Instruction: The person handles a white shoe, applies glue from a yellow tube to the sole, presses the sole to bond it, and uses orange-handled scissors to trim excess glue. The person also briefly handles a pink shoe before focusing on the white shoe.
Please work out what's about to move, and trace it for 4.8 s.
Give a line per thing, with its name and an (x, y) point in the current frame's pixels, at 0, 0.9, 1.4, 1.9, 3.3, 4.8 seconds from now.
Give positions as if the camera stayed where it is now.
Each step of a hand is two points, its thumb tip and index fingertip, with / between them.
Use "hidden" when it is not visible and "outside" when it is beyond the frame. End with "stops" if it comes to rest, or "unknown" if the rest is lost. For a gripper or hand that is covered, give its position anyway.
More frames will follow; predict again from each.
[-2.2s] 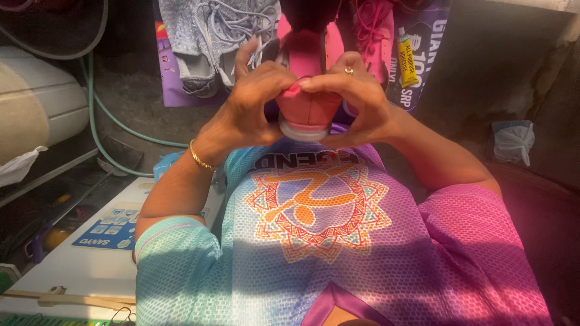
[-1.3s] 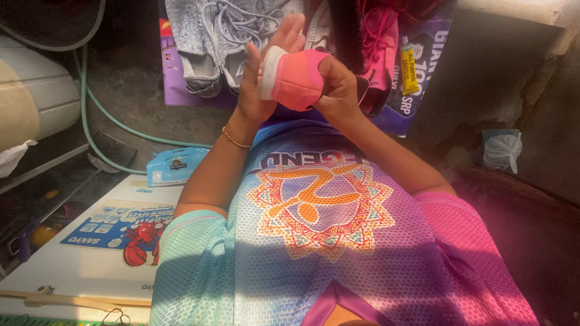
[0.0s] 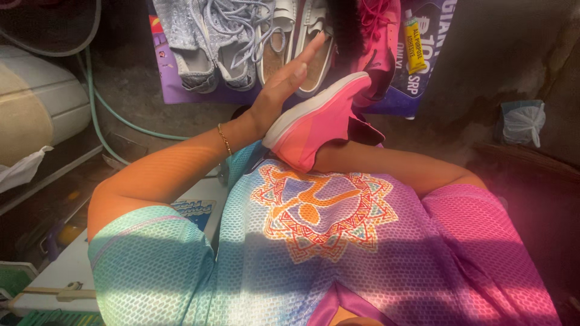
pink sneaker: (315, 120) (324, 106) (325, 103) (331, 103) (375, 56) (470, 52)
left hand: (303, 69)/(320, 39) (312, 69)/(332, 11) (335, 39)/(386, 19) (349, 43)/(389, 7) outside (430, 25)/(419, 18)
right hand: (293, 155)/(280, 140) (296, 119)/(290, 105) (304, 117)/(297, 106) (303, 125)/(298, 115) (350, 109)/(337, 92) (446, 80)/(441, 71)

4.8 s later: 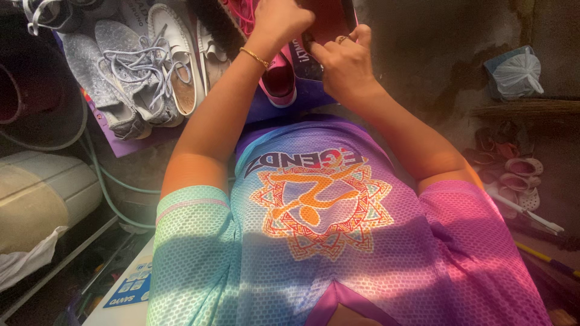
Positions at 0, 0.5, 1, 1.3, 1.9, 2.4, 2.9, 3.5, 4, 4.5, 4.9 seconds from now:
pink sneaker: (328, 20) (279, 38) (304, 43) (322, 47) (302, 43) stops
yellow glue tube: (314, 37) (314, 37) (328, 42) (378, 37) (311, 22) (259, 20) hidden hidden (222, 42) stops
white loafer: (214, 59) (214, 59) (214, 59) (214, 59) (214, 59) (221, 60) (201, 69) (137, 71) (131, 78) (127, 88) (147, 91)
wooden shoe brush: (217, 23) (217, 23) (217, 23) (217, 23) (217, 23) (217, 23) (238, 32) (235, 33) (103, 47) (148, 41) (201, 30)
left hand: (308, 12)/(299, 10) outside/(251, 3) unknown
right hand: (323, 53)/(311, 46) (332, 25)/(343, 3) (319, 36)/(329, 26) (370, 41)/(379, 33) (306, 28)/(313, 9) (252, 39)/(253, 5) (223, 24)/(228, 3) (257, 21)/(245, 5) (138, 97)/(122, 64) (163, 64)/(146, 27) (199, 38)/(200, 7)

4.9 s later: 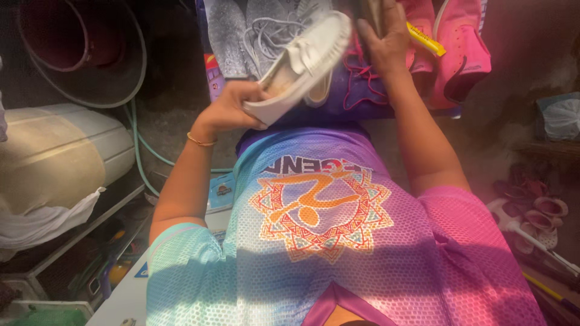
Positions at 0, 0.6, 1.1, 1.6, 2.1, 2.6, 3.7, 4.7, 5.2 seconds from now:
white loafer: (299, 68) (296, 51) (295, 44) (289, 39) (299, 24) (285, 22) (346, 14) (361, 28) (366, 32)
wooden shoe brush: (370, 16) (352, 29) (335, 46) (363, 5) (277, 79) (301, 46) (376, 28) (393, 72) (451, 65)
left hand: (262, 122)/(260, 106) (305, 42)/(305, 37) (296, 21)/(313, 29) outside (318, 70)/(315, 31) (315, 57)/(316, 28) outside unknown
right hand: (357, 24)/outside (346, 46)/(365, 9) (337, 68)/(343, 27) (344, 40)/outside (308, 104)/(297, 58) (327, 67)/(334, 21) (380, 19)/(351, 7) (374, 93)/(399, 65) (433, 78)/(447, 58)

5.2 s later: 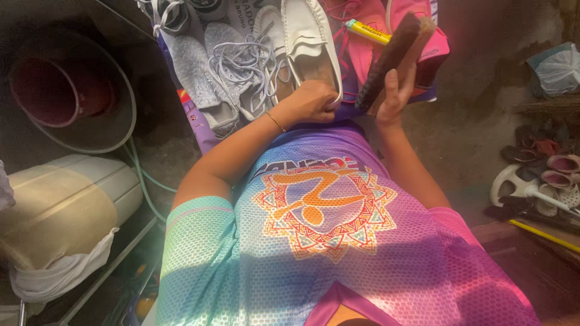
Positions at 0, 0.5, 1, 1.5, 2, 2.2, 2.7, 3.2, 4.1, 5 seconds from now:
white loafer: (311, 47) (298, 58) (254, 84) (258, 81) (290, 71) (289, 73) (293, 74) (288, 84) (330, 55) (295, 67)
wooden shoe brush: (395, 63) (336, 63) (302, 58) (280, 72) (244, 49) stops
left hand: (331, 115)/(326, 106) (308, 121)/(312, 106) (287, 147)/(287, 135) (285, 147)/(284, 133) (304, 97)/(284, 82) (304, 91)/(296, 74) (306, 115)/(301, 95) (303, 46)/(270, 16) (324, 76)/(334, 25) (302, 51)/(279, 20)
right hand: (391, 74)/(402, 51) (341, 62)/(340, 49) (315, 60)/(311, 43) (286, 73)/(272, 59) (300, 76)/(285, 67) (299, 75)/(286, 68) (310, 58)/(289, 59) (302, 72)/(285, 65) (342, 55)/(303, 47) (310, 86)/(304, 31)

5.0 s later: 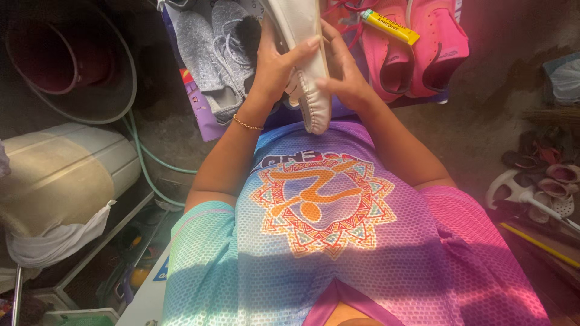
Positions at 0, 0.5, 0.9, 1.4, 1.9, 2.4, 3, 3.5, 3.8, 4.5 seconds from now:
white loafer: (305, 59) (313, 57) (315, 53) (306, 78) (299, 66) (313, 61) (312, 52) (306, 51) (317, 62) (370, 59)
left hand: (314, 43)/(292, 6) (322, 73)/(302, 14) (330, 64)/(305, 12) (320, 14)/(311, 9) outside (326, 84)/(271, 13) (317, 71)/(264, 14) (321, 68)/(316, 31) (280, 83)/(266, 10) (333, 58)/(332, 40)
right hand: (320, 82)/(319, 21) (345, 47)/(334, 3) (327, 53)/(329, 7) (348, 4)/(331, 8) (314, 79)/(296, 54) (328, 50)/(306, 40) (338, 44)/(307, 35) (331, 46)/(301, 40) (361, 60)/(334, 61) (363, 83)/(382, 36)

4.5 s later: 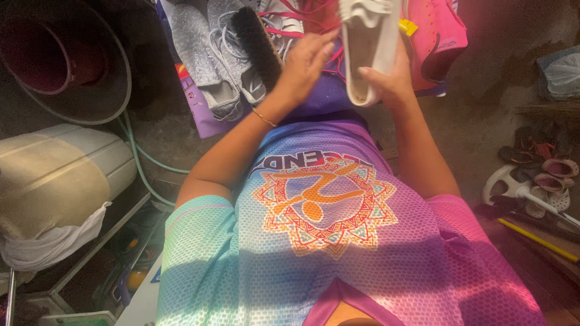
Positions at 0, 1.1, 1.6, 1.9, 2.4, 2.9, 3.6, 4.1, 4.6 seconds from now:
white loafer: (370, 45) (379, 91) (328, 50) (323, 35) (331, 45) stops
white loafer: (283, 27) (283, 27) (283, 27) (283, 27) (283, 27) (286, 57) (323, 38) (280, 30) (242, 34)
wooden shoe brush: (256, 45) (256, 45) (256, 45) (256, 45) (258, 38) (230, 50) (233, 39) stops
pink shoelaces: (313, 18) hidden hidden hidden outside stops
right hand: (362, 74)/(380, 26) (384, 133)/(387, 97) (331, 71)/(337, 53) (325, 77)/(331, 57) (316, 85)/(312, 66) (302, 105)/(303, 86) (298, 122)/(303, 118) (275, 102)/(266, 102) (255, 113)/(248, 110)

